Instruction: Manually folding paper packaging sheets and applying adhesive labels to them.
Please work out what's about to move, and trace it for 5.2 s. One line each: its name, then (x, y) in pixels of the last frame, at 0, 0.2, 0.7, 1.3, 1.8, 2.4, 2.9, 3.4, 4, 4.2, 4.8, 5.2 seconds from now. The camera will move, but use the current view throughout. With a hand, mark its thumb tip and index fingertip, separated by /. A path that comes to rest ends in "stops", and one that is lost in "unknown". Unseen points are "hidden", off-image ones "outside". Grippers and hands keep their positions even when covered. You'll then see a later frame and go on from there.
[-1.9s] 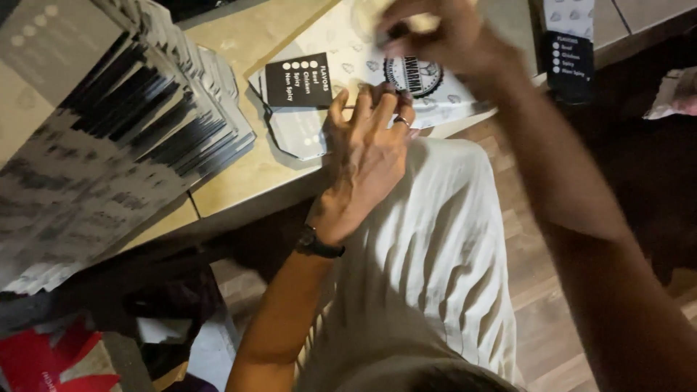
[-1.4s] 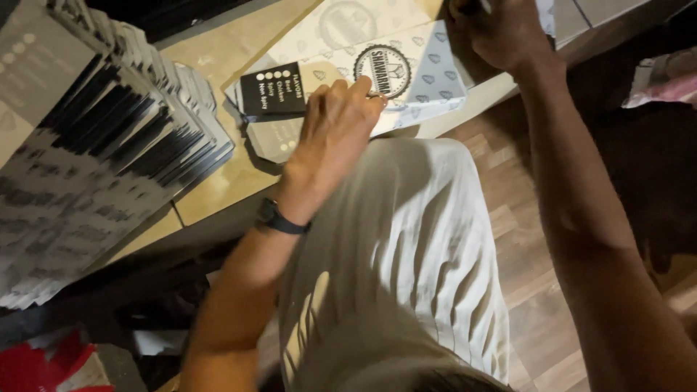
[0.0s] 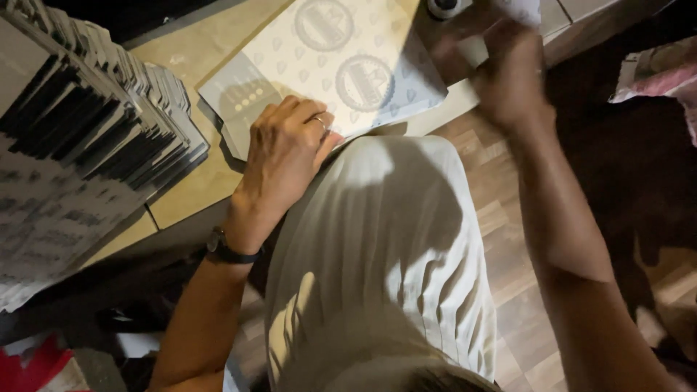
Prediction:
left hand: (337, 141)/(328, 123) (337, 142)/(324, 130) (337, 141)/(329, 130) (337, 143)/(326, 128) (333, 138)/(325, 125) (336, 128)/(325, 128) (335, 124)/(325, 127) (308, 117)/(320, 124) (313, 149)/(300, 127) (309, 149)/(299, 127) (307, 137)/(298, 128) (292, 122)/(294, 131)
right hand: (479, 54)/(465, 39) (392, 121)/(384, 107) (385, 116)/(385, 107) (388, 117)/(386, 104) (389, 98)/(394, 105) (401, 83)/(400, 93) (398, 82)/(402, 93) (369, 111)/(376, 103) (349, 107)/(348, 110) (347, 112)/(349, 109) (348, 103)/(352, 106) (320, 121)/(324, 120)

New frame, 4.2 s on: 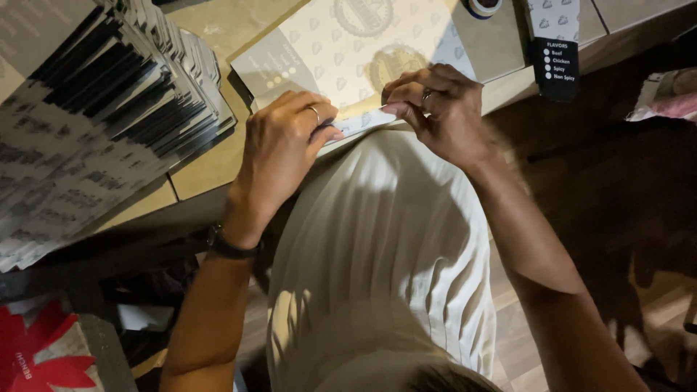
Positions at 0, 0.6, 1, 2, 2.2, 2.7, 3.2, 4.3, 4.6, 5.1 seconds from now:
left hand: (338, 137)/(333, 114) (339, 124)/(332, 114) (327, 107)/(329, 117) (294, 127)/(281, 131) (287, 123)/(280, 126) (292, 124)/(274, 132) (282, 132)/(299, 130) (341, 145)/(346, 110) (344, 149)/(345, 113) (354, 162)/(366, 105)
right hand: (384, 103)/(386, 100) (386, 93)/(390, 97) (357, 109)/(360, 108) (338, 112)/(339, 121) (331, 111)/(340, 112) (336, 112)/(335, 114) (340, 111)/(331, 110) (370, 104)/(371, 102) (375, 108)/(388, 98) (391, 102)/(402, 94)

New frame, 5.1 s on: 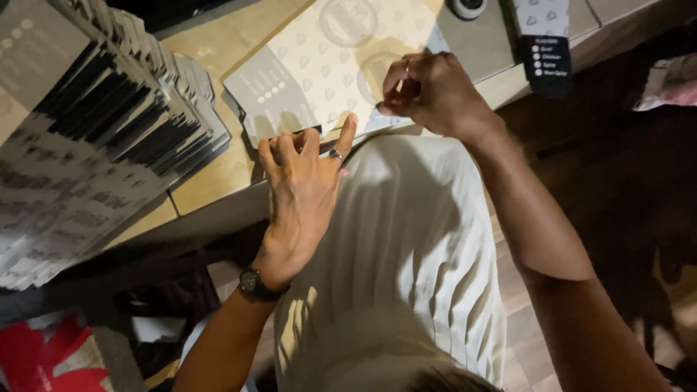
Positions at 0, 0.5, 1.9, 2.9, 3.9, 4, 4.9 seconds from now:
small round dark jar with white rim: (468, 7) (468, 7) (468, 7) hidden (460, 63) (412, 100) (359, 119)
left hand: (347, 170)/(353, 115) (348, 179)/(354, 114) (306, 146)/(352, 101) (306, 144)/(361, 98) (312, 144)/(357, 99) (316, 143)/(358, 100) (292, 143)/(313, 122)
right hand: (381, 110)/(390, 102) (398, 105)/(411, 97) (393, 94)/(412, 98) unknown

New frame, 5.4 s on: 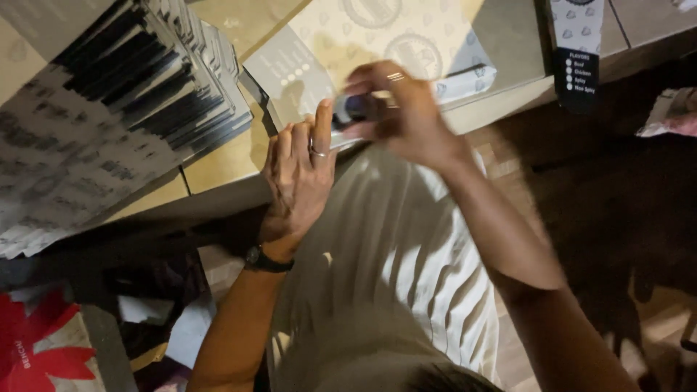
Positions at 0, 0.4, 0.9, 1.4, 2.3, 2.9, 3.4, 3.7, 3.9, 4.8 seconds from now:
small round dark jar with white rim: (353, 109) (330, 117) (343, 117) (308, 127) (333, 123) (260, 137) (248, 142) (242, 145) stops
left hand: (321, 126)/(322, 103) (344, 131)/(331, 105) (367, 121)/(353, 103) (333, 132)/(326, 100) (342, 126)/(351, 103) (279, 137)/(287, 128) (295, 133)/(292, 135) (319, 89)/(321, 86) (347, 131)/(342, 125) (350, 114)/(334, 82)
right hand: (342, 136)/(350, 84) (343, 141)/(361, 97) (374, 121)/(373, 104) (374, 117)/(373, 107) (377, 118)/(371, 108) (374, 115)/(369, 105) (374, 107)/(372, 105) (366, 100)/(376, 100) (369, 90)/(378, 98) (347, 73)/(365, 88)

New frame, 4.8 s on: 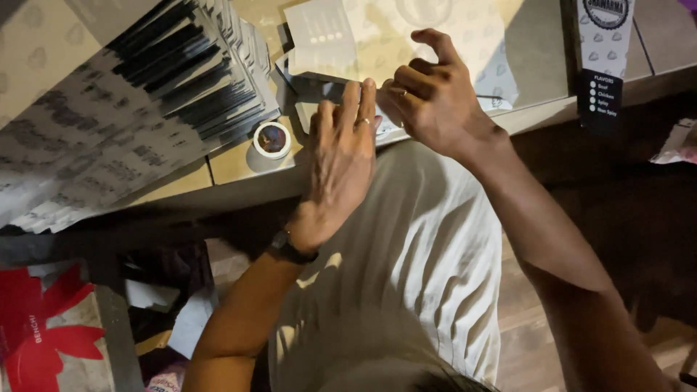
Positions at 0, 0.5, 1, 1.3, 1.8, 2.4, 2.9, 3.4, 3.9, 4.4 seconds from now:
printed shawarma paper wrapper: (401, 52) (394, 59) (395, 64) (402, 64) (404, 72) stops
left hand: (378, 117)/(366, 84) (394, 122)/(367, 96) (394, 118)/(365, 87) (391, 116)/(366, 116) (350, 96)/(350, 88) (336, 97)/(349, 81) (341, 94)/(347, 81) (355, 80)/(353, 78) (351, 84)/(344, 95) (368, 80)/(364, 77)

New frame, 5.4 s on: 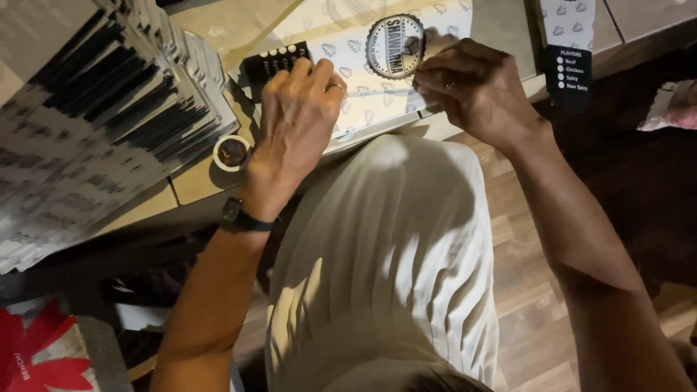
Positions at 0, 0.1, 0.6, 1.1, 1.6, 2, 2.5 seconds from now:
left hand: (324, 87)/(326, 87) (326, 85)/(326, 91) (330, 86)/(327, 102) (342, 92)/(343, 75) (332, 104)/(344, 95) (354, 95)/(343, 84) (359, 98)/(348, 79)
right hand: (417, 89)/(414, 83) (419, 86)/(417, 85) (411, 83)/(421, 75) (396, 82)/(408, 76) (396, 85)/(406, 82) (435, 81)/(435, 81) (438, 90)/(442, 81)

